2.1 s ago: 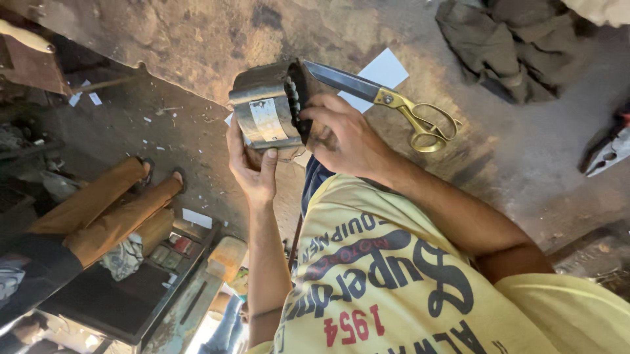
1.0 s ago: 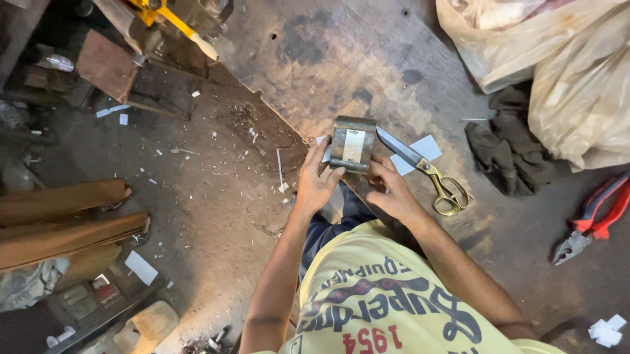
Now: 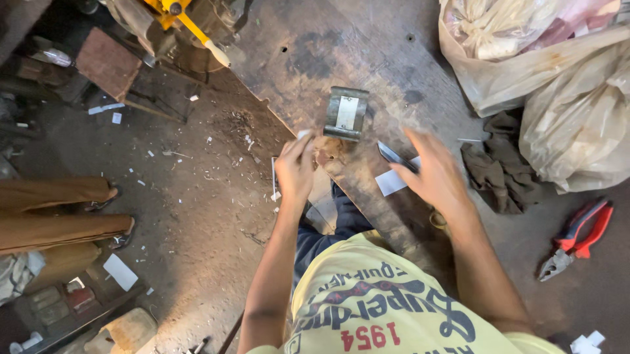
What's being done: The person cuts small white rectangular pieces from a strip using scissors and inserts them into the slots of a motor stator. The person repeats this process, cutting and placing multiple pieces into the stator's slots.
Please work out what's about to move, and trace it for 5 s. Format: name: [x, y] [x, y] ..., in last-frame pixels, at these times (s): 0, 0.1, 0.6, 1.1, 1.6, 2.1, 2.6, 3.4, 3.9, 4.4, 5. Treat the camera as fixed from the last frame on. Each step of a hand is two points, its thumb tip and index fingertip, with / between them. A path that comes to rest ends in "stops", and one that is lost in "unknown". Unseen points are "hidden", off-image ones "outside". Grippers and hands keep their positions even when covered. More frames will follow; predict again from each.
brass-handled scissors: [415, 177] [420, 177] [424, 172] [399, 206] [378, 215] [378, 216] [378, 218] [390, 247] [368, 224] stops
long white insulation strip: [400, 177] [400, 177] [400, 177] [368, 168] [351, 182] [352, 183] [355, 181] [351, 171] [371, 170] [378, 169] [376, 167]
small white rectangular piece: [304, 136] [311, 159] [315, 173] [319, 185] [323, 195] [328, 198] [334, 194] [326, 186] [333, 186] [337, 187] [338, 188]
left hand: [316, 147]/[310, 131] [310, 164]/[309, 148] [383, 184]/[387, 175] [344, 205]/[355, 189] [325, 194]/[328, 187] [329, 199]/[324, 187] [337, 197]/[326, 183] [331, 188]/[321, 174] [340, 188]/[329, 173] [345, 190]/[335, 175] [347, 191]/[336, 175]
right hand: [396, 168]/[409, 131] [428, 188]/[431, 167] [438, 205]/[440, 187] [405, 225]/[416, 236] [383, 233]/[396, 245] [382, 235]/[395, 247] [387, 236]/[393, 247] [420, 274]/[405, 277] [391, 258]/[379, 250] [384, 260]/[376, 249] [369, 256]/[380, 253]

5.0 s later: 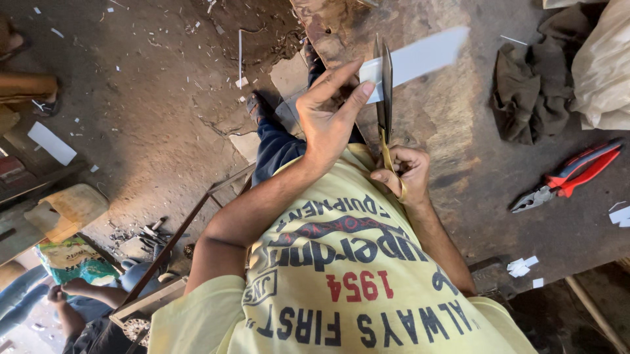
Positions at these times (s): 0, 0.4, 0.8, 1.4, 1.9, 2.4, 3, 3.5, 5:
brass-handled scissors: [384, 138] [382, 137] [381, 134] [448, 95] [461, 91] stops
small white rectangular piece: [371, 81] [371, 81] [370, 80] [382, 79] [404, 95] [449, 2] [445, 8] stops
small white rectangular piece: hidden hidden hidden [386, 76] [443, 90] [465, 106] [448, 105] [415, 109] [442, 100]
left hand: [369, 88]/[359, 61] [369, 88]/[359, 61] [369, 84]/[359, 59] [381, 83]/[379, 53] [405, 94]/[406, 66] [433, 8]/outside [437, 47]/[456, 28] [395, 98]/[397, 90] outside
right hand: [373, 173]/[383, 170] [368, 171]/[382, 170] [367, 165]/[382, 170] [429, 131]/[446, 128] [453, 97]/[461, 87] [474, 113]/[479, 107] [457, 112]/[461, 103] [415, 129]/[433, 111] [443, 108]/[447, 111]

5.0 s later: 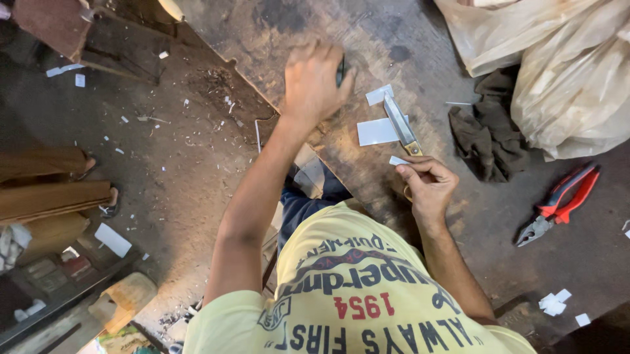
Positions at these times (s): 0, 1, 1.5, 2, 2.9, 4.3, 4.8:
metal motor stator: [323, 71] [330, 137] [328, 137] [319, 134] [321, 134] hidden hidden
small white rectangular piece: [399, 161] [392, 160] [366, 153] [344, 143] [340, 136] [337, 143] hidden
left hand: [355, 70]/[340, 53] [360, 143]/[357, 108] [329, 140]/[333, 109] [328, 133]/[329, 107] [328, 132]/[327, 117] unknown
right hand: [401, 167]/[405, 168] [394, 166]/[398, 167] [369, 158]/[373, 155] [344, 148]/[349, 147] [342, 143]/[346, 145] [341, 149]/[341, 143] [342, 151]/[342, 143]

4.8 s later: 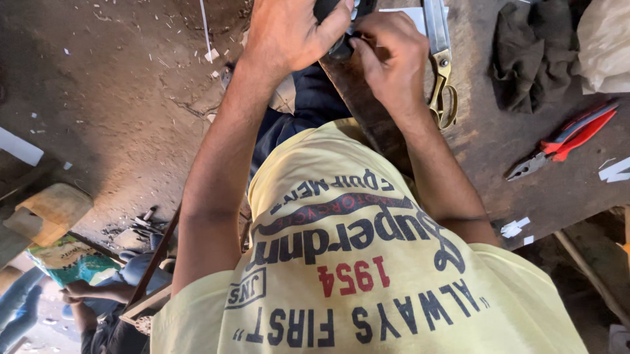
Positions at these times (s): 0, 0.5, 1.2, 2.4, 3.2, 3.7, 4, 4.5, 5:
metal motor stator: hidden [342, 10] [367, 28] [392, 37] outside outside outside stops
long white insulation strip: [412, 22] [412, 22] [412, 22] [412, 22] [412, 22] [412, 22] [412, 22] [466, 28] [399, 51]
small white rectangular piece: outside outside outside outside outside [354, 49] [337, 62] [312, 81] [338, 71]
right hand: [355, 39]/[359, 25] [360, 36]/[379, 0] [384, 91]/[412, 44] [359, 87]/[362, 61] [428, 21]/outside [354, 84]/[357, 57] [359, 93]/[359, 81] [413, 77]/[423, 50] [379, 101]/[384, 59]

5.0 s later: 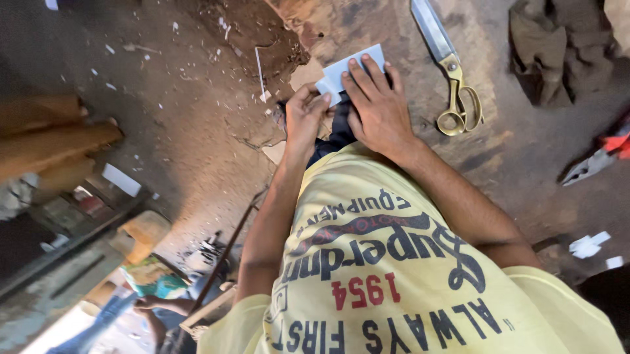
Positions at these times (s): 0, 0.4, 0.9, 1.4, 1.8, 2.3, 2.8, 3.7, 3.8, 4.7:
brass-handled scissors: [451, 67] [451, 67] [444, 70] [457, 103] [396, 115] [399, 109] [400, 109] [496, 57] [498, 49] [498, 49]
long white insulation strip: [353, 67] [356, 74] [354, 74] [365, 46] [397, 13] [407, 19] [407, 25] outside stops
small white rectangular piece: [328, 91] [336, 84] [333, 85] [339, 61] [365, 31] [374, 36] [376, 40] [394, 82] [409, 92] outside
small white rectangular piece: hidden hidden hidden hidden hidden hidden hidden [405, 73] [422, 83] [422, 69]
left hand: [329, 95]/[327, 85] [332, 91]/[321, 72] [328, 93]/[318, 72] [336, 69]/[322, 42] [363, 40]/[349, 8] [371, 47]/[359, 14] [374, 48]/[361, 20] [390, 88]/[394, 49] [402, 97]/[410, 59] outside
right hand: [351, 113]/[346, 75] [352, 116]/[343, 86] [443, 121]/[449, 94] [468, 130]/[457, 139] [417, 151]/[400, 153] [393, 142]/[402, 151] [389, 139]/[405, 152] [456, 107]/[481, 83] [434, 102]/[447, 77] [410, 78]/[417, 64]

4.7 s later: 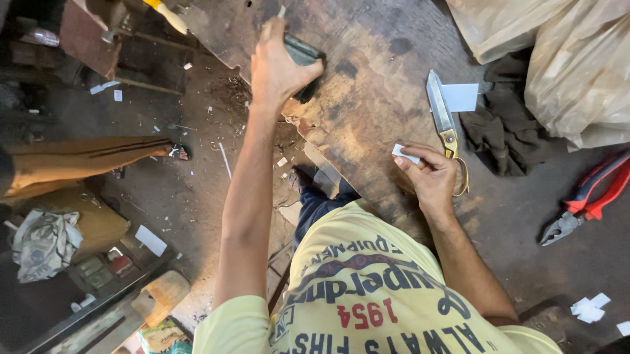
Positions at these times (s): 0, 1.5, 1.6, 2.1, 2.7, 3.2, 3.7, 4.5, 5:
metal motor stator: [295, 67] [370, 133] [370, 133] [370, 133] [370, 133] [370, 133] [370, 133] [370, 133] [367, 145]
small white rectangular piece: [282, 13] [314, 56] [314, 56] [390, 52] [433, 66] [436, 73] [439, 85] stops
small white rectangular piece: [406, 153] [424, 153] [425, 154] [429, 151] [435, 150] [432, 150] [436, 165] [419, 178] [430, 167]
left hand: [315, 60]/[277, 18] [413, 168]/[418, 156] [413, 163]/[416, 151] [375, 70]/[373, 57] [430, 86]/[420, 69] [428, 101]/[420, 87] [430, 183]/[439, 168] [401, 173]/[402, 174] [395, 145]/[385, 123]
right hand: [397, 159]/[401, 150] [424, 162]/[429, 158] [426, 162]/[431, 159] [431, 159]/[434, 156] [432, 158]/[436, 154] [428, 159]/[433, 153] [435, 176]/[442, 173] [412, 182]/[424, 183] [431, 174]/[438, 174]

